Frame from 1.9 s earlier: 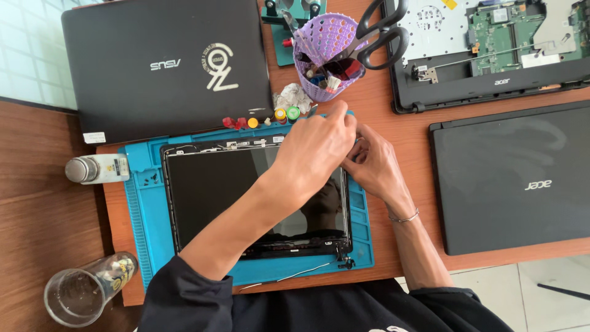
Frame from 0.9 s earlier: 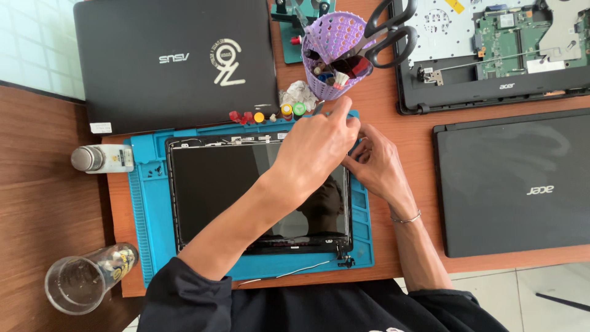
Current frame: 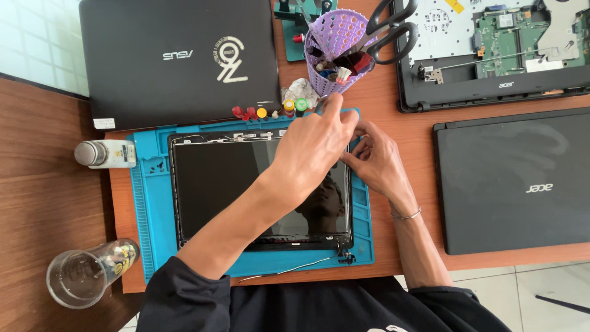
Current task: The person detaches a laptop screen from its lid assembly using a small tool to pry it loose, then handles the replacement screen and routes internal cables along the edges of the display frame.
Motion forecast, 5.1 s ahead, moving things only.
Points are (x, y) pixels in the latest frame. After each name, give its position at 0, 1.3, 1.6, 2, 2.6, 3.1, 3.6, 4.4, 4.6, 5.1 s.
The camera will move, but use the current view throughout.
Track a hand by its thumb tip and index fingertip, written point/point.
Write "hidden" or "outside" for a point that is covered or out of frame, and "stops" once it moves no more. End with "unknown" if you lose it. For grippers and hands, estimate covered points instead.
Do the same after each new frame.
lime green precision screwdriver: hidden hidden hidden hidden (196, 193) (132, 221) (128, 221) (137, 231) (150, 229) (156, 232)
left hand: (327, 135)/(332, 119) (323, 129)/(325, 117) (322, 135)/(322, 126) (319, 142)/(307, 138) (204, 191)/(198, 188) (141, 228)/(139, 216) (139, 227)/(137, 216) (147, 236)/(145, 232) (162, 233)/(159, 236) (167, 234)/(160, 240)
right hand: (339, 157)/(350, 131) (338, 158)/(347, 128) (339, 158)/(345, 128) (337, 158)/(345, 128) (266, 191)/(259, 170) (186, 192)/(170, 179) (172, 176)/(157, 174) (174, 181)/(175, 174) (208, 182)/(205, 169) (298, 181)/(301, 153)

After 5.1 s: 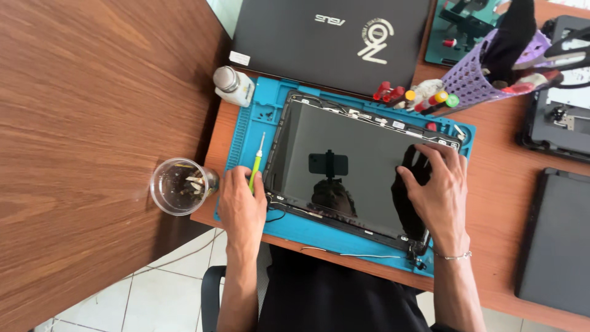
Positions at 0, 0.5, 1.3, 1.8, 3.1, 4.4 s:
left hand: (258, 172)/(249, 176) (268, 167)/(264, 159) (290, 150)/(283, 131) (308, 127)/(302, 101) (299, 92)/(291, 104) (279, 134)/(281, 116)
right hand: (401, 171)/(418, 146) (437, 178)/(455, 158) (443, 182)/(460, 162) (424, 184)/(449, 150) (439, 173)/(460, 143) (466, 164)/(466, 148)

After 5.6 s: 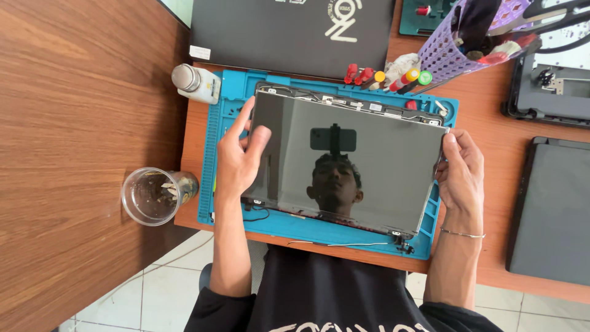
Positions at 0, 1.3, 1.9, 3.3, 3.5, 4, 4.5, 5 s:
laptop LCD screen panel: (341, 161) (343, 159) (344, 154) (345, 162) (355, 162) (348, 166) (328, 174) (340, 175)
left hand: (267, 129)/(252, 98) (275, 155)/(253, 118) (251, 168)/(249, 139) (250, 170)/(245, 145) (252, 167)/(249, 144) (240, 177)/(248, 148) (218, 207)/(230, 163) (227, 181)/(239, 151)
right hand: (450, 135)/(439, 139) (444, 153)/(426, 142) (449, 155)/(433, 141) (447, 164)/(438, 143) (457, 177)/(452, 143) (440, 177)/(453, 130) (418, 184)/(437, 137) (457, 176)/(462, 147)

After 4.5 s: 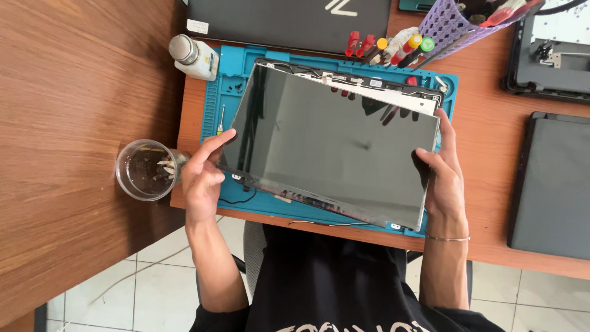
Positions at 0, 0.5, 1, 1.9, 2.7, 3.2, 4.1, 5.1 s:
laptop LCD screen panel: (329, 148) (342, 148) (367, 144) (352, 156) (356, 171) (357, 188) (183, 145) (216, 90)
left hand: (218, 179)/(230, 135) (227, 153)/(239, 124) (263, 138)/(257, 116) (416, 225)/(375, 133) (426, 228)/(411, 186) (390, 247)/(382, 209) (115, 264)/(85, 212) (87, 109)/(84, 85)
right hand: (420, 155)/(437, 110) (459, 145)/(462, 118) (486, 158)/(468, 109) (452, 160)/(432, 137) (436, 180)/(417, 139) (454, 198)/(395, 110) (258, 116)/(251, 90) (327, 124)/(325, 96)

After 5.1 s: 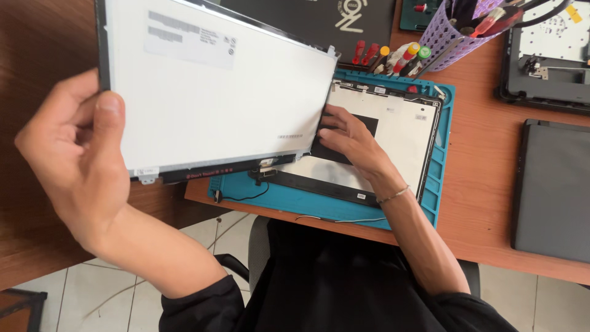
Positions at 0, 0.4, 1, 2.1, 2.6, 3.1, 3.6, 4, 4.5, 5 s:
laptop LCD screen panel: (221, 92) (213, 86) (271, 96) (317, 111) (320, 116) (320, 119) (314, 119) stops
left hand: (112, 94)/(112, 76) (92, 69)/(99, 65) (167, 57)/(166, 45) (229, 70)/(239, 58) (245, 69)/(246, 63) (253, 74)/(246, 66) (292, 175)/(298, 166) (294, 175)/(296, 170) (281, 181)/(294, 176) (287, 184)/(296, 182)
right hand: (323, 132)/(324, 108) (325, 134)/(323, 106) (354, 150)/(359, 132) (364, 170)/(385, 143) (375, 169)/(385, 156) (380, 161)/(391, 155) (375, 160)/(391, 146) (306, 194)/(305, 174) (310, 193)/(309, 175) (311, 192)/(310, 176)

